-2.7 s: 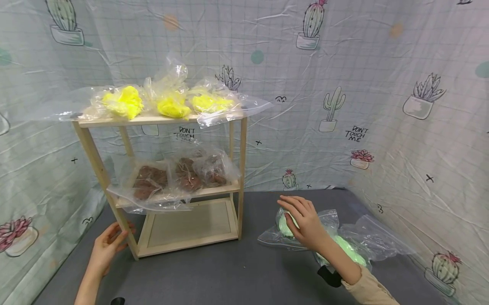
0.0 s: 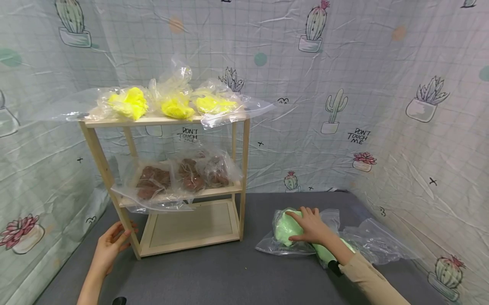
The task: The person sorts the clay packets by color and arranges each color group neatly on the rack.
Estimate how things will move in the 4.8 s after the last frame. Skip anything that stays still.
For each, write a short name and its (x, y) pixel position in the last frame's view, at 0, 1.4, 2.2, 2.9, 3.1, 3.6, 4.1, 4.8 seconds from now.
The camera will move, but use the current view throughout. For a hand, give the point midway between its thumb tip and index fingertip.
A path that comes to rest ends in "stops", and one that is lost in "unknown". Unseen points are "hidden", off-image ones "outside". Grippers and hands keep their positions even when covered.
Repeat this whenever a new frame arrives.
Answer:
green clay packet: (288, 228) (220, 239) (207, 220) (203, 228) (199, 231) (183, 228) (167, 229) (167, 229)
right hand: (286, 228) (227, 235) (215, 217) (213, 239) (209, 239) (187, 242) (165, 249) (180, 247)

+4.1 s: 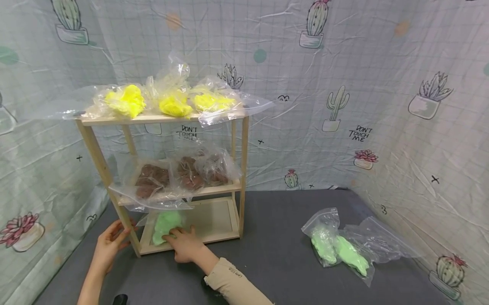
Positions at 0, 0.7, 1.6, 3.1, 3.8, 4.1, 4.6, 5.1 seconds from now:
green clay packet: (323, 246) (323, 246) (323, 246) (320, 242) (315, 241) (309, 242) (284, 244) (254, 248)
right hand: (165, 247) (180, 245) (281, 245) (315, 249) (310, 246) (303, 248) (280, 258) (253, 268)

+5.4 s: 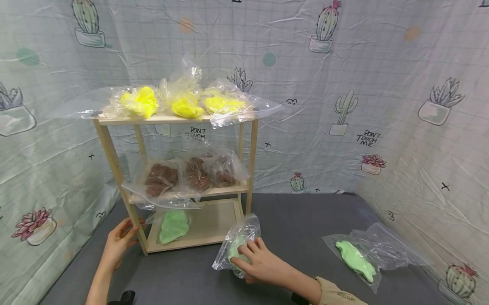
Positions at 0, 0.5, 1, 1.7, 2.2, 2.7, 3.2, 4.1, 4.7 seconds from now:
green clay packet: (238, 251) (209, 238) (200, 219) (200, 219) stops
right hand: (236, 271) (207, 255) (197, 227) (200, 230) (203, 222) (203, 223) (206, 220) (250, 239) (324, 247)

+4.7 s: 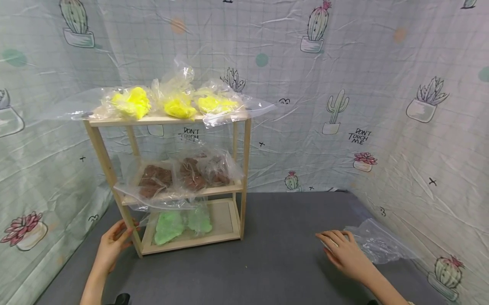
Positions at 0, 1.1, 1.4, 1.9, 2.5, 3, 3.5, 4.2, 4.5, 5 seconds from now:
green clay packet: (349, 255) (349, 255) (349, 255) (343, 259) (309, 259) (271, 259) (233, 258) (201, 227) (207, 210) (211, 206)
right hand: (318, 244) (344, 256) (343, 259) (337, 263) (306, 266) (270, 268) (232, 268) (195, 233) (201, 214) (205, 207)

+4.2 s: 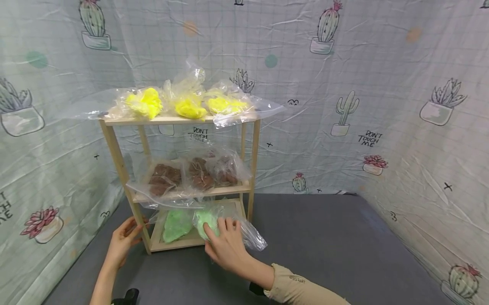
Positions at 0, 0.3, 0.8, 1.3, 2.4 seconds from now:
green clay packet: (209, 225) (215, 209) (219, 206) (225, 209) (226, 212)
right hand: (203, 232) (208, 213) (213, 206) (216, 211) (216, 231)

